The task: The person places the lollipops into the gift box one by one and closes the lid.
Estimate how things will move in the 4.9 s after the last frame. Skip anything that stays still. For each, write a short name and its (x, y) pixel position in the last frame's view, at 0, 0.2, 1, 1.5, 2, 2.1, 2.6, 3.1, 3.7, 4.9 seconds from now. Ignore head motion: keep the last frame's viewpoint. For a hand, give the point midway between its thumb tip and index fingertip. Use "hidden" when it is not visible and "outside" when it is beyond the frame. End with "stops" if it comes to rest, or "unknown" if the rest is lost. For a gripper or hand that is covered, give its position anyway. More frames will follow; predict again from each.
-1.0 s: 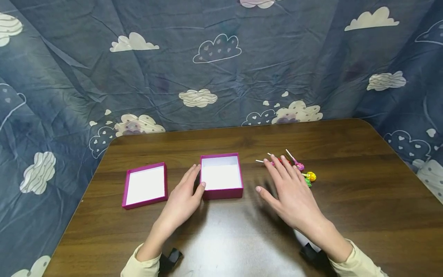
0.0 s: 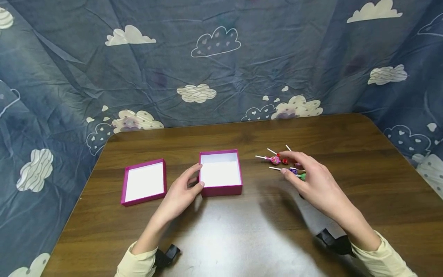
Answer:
purple lollipop: (305, 192) (305, 192) (305, 192) (299, 198) (288, 196) (285, 196) (273, 190) (263, 183) (249, 177) (222, 162)
right hand: (285, 162) (289, 165) (311, 191) (303, 198) (292, 197) (290, 197) (277, 191) (267, 184) (254, 177) (227, 163)

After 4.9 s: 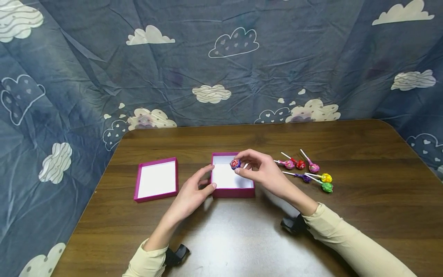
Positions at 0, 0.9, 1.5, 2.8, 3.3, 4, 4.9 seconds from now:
purple lollipop: (237, 164) (224, 163) (219, 167) stops
right hand: (241, 165) (228, 164) (224, 168) (229, 163) (241, 166) (281, 170) (326, 182)

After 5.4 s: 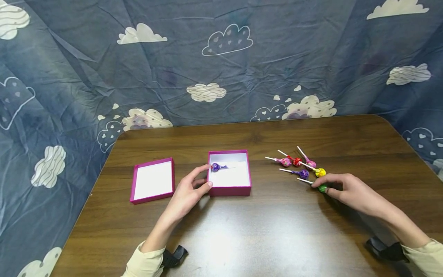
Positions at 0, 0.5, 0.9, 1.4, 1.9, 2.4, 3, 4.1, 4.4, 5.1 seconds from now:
green lollipop: (322, 188) (314, 196) (305, 196) (294, 190) (285, 186) (276, 181) (263, 176) (232, 167) (225, 165) (215, 172)
right hand: (324, 187) (316, 197) (308, 196) (296, 191) (289, 186) (279, 183) (265, 178) (235, 167) (228, 166) (222, 174)

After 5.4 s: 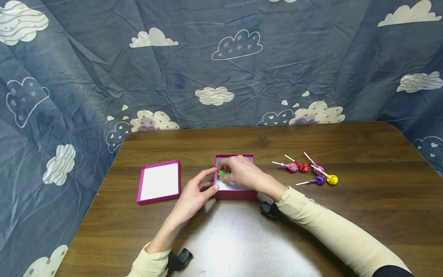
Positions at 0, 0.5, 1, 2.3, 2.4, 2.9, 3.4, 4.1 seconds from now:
right hand: (227, 176) (229, 173) (229, 173) (264, 165) (269, 164) (296, 168) (314, 174) (321, 187)

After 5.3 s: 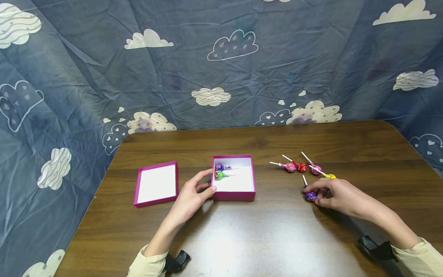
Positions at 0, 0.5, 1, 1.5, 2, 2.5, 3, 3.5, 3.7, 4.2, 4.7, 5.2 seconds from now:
purple lollipop: (310, 195) (306, 194) (299, 190) (291, 186) (279, 181) (268, 176) (251, 172) (236, 169) (233, 170) (225, 171) (220, 177) (218, 181)
right hand: (315, 195) (309, 196) (299, 191) (292, 186) (282, 182) (270, 176) (255, 173) (241, 170) (237, 171) (230, 174) (226, 178) (225, 181)

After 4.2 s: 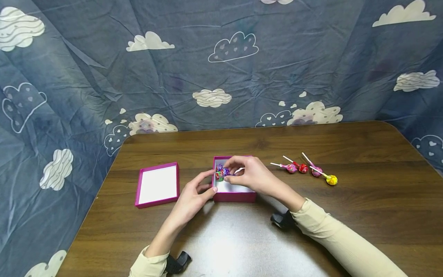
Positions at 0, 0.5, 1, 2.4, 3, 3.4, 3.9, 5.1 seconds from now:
purple lollipop: (226, 172) (221, 178) (219, 181) stops
right hand: (231, 175) (227, 179) (226, 182) (234, 178) (249, 177) (263, 175) (287, 176) (330, 180)

